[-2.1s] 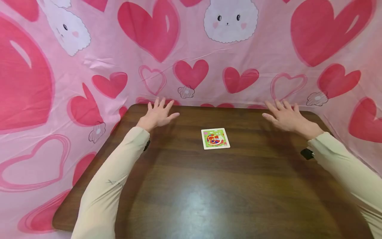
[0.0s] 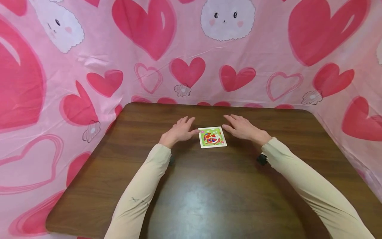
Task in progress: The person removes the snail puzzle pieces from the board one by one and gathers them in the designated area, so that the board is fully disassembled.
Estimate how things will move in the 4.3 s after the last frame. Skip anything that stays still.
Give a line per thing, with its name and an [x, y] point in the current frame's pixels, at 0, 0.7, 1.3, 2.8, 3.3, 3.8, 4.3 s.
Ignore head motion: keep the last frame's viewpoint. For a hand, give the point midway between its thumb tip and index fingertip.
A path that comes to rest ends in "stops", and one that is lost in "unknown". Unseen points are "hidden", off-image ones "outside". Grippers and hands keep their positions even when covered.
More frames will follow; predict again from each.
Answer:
left hand: [197, 125] [203, 137] stops
right hand: [225, 122] [213, 127] [207, 134] stops

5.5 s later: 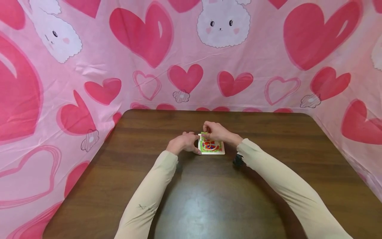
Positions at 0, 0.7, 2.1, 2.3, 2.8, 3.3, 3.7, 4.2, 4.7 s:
green corner puzzle piece with pink patch: [205, 135] [215, 132] [237, 131] [239, 132] [245, 134] [247, 134] stops
right hand: [204, 135] [215, 132] [237, 130] [240, 132] [245, 133] [248, 133] stops

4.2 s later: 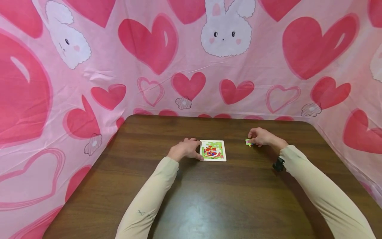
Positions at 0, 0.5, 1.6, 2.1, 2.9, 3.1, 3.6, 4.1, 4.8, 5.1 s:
right hand: [250, 141] [250, 141] [238, 141] [229, 140] [220, 142] [219, 143] [215, 145] [213, 146] stops

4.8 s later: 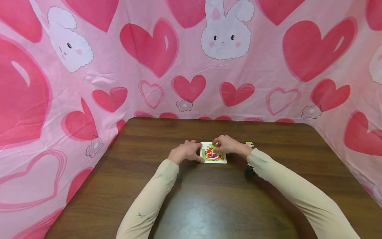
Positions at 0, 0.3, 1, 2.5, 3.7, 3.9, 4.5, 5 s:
green edge puzzle piece with tabs: [212, 146] [212, 146] [212, 146] [212, 145] [218, 143] [220, 143] [229, 139] [237, 138]
right hand: [213, 150] [213, 149] [213, 149] [213, 147] [219, 144] [222, 143] [232, 138] [240, 137]

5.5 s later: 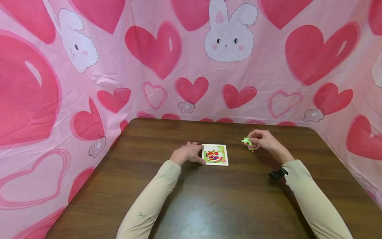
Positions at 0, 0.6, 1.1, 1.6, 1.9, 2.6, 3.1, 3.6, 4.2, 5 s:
green edge puzzle piece with tabs: [247, 141] [256, 143] [261, 145] stops
right hand: [250, 139] [260, 142] [264, 144] [264, 146] [264, 146] [264, 147] [261, 145] [253, 145] [242, 147] [230, 148]

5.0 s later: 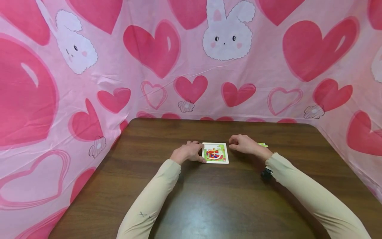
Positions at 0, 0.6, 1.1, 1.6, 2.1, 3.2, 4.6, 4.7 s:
right hand: [230, 146] [226, 148] [224, 150] [223, 150] [223, 149] [223, 148] [226, 143] [227, 143]

